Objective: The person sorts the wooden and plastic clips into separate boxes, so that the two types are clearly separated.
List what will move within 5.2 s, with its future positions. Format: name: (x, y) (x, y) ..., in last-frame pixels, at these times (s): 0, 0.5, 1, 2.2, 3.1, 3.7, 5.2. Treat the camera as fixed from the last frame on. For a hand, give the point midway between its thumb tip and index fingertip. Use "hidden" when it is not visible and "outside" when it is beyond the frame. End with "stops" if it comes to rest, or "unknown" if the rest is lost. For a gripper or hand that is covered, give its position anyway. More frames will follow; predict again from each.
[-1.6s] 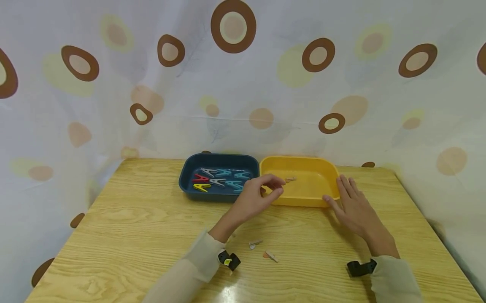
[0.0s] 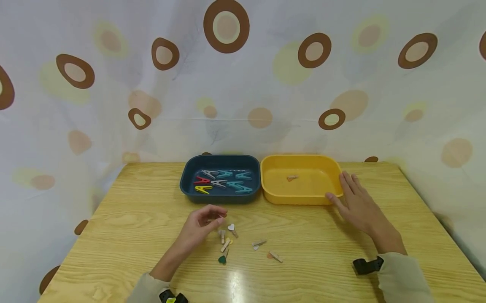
wooden clip with pale pink heart: (222, 237) (222, 237) (222, 237) (223, 232) (228, 225) (234, 222) (268, 191)
left hand: (232, 213) (230, 223) (231, 232) (232, 229) (236, 222) (242, 220) (275, 191)

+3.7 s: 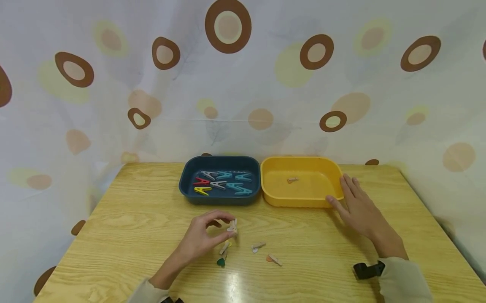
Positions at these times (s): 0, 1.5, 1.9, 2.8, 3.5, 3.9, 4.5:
wooden clip with pale pink heart: (234, 225) (269, 194) (275, 177) (276, 166) (274, 165) (274, 165) (271, 177)
left hand: (242, 222) (275, 193) (281, 177) (282, 166) stops

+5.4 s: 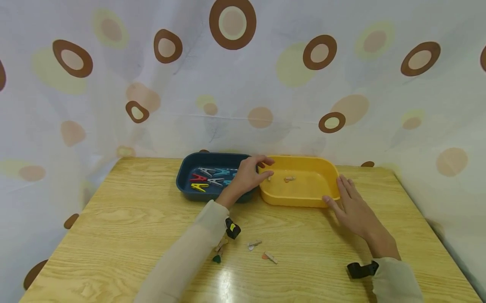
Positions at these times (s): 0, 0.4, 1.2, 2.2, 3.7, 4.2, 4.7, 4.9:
wooden clip with white heart: (228, 228) (228, 228) (228, 228) (228, 228) (228, 229) (229, 229) (232, 222) (234, 220)
left hand: (278, 167) (273, 174) (255, 191) (239, 214) (236, 225) (236, 225) (238, 219) (240, 217)

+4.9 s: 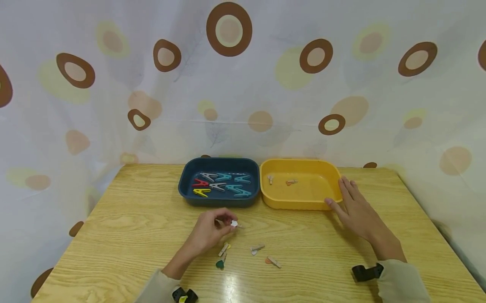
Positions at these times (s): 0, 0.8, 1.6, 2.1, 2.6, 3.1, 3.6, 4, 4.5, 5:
wooden clip with white heart: (236, 225) (241, 211) (260, 197) (269, 187) (280, 180) (295, 179) (304, 176) (310, 171) (310, 172) (309, 175)
left hand: (242, 221) (248, 209) (265, 193) (273, 185) (284, 179) (299, 178) (308, 175) (313, 171) stops

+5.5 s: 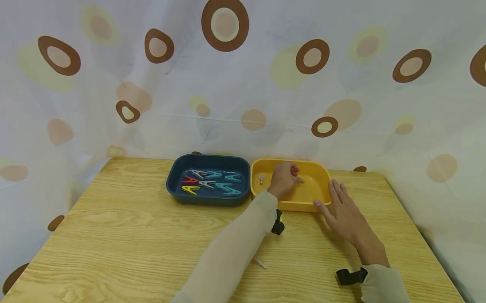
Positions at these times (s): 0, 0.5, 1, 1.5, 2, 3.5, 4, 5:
left hand: (304, 175) (301, 171) (298, 167) (291, 173) (279, 186) (226, 224) (220, 238) (221, 246)

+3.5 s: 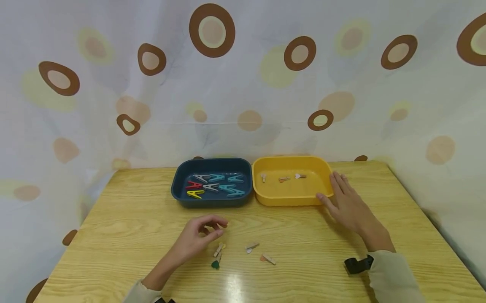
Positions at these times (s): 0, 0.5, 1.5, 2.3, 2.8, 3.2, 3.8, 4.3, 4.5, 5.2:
wooden clip with yellow heart: (219, 249) (219, 249) (219, 246) (222, 239) (232, 222) (243, 204) (252, 193) (260, 180) (263, 176) (273, 170)
left hand: (232, 224) (228, 238) (228, 245) (230, 235) (241, 219) (251, 203) (259, 191) (267, 179) (270, 176) (278, 170)

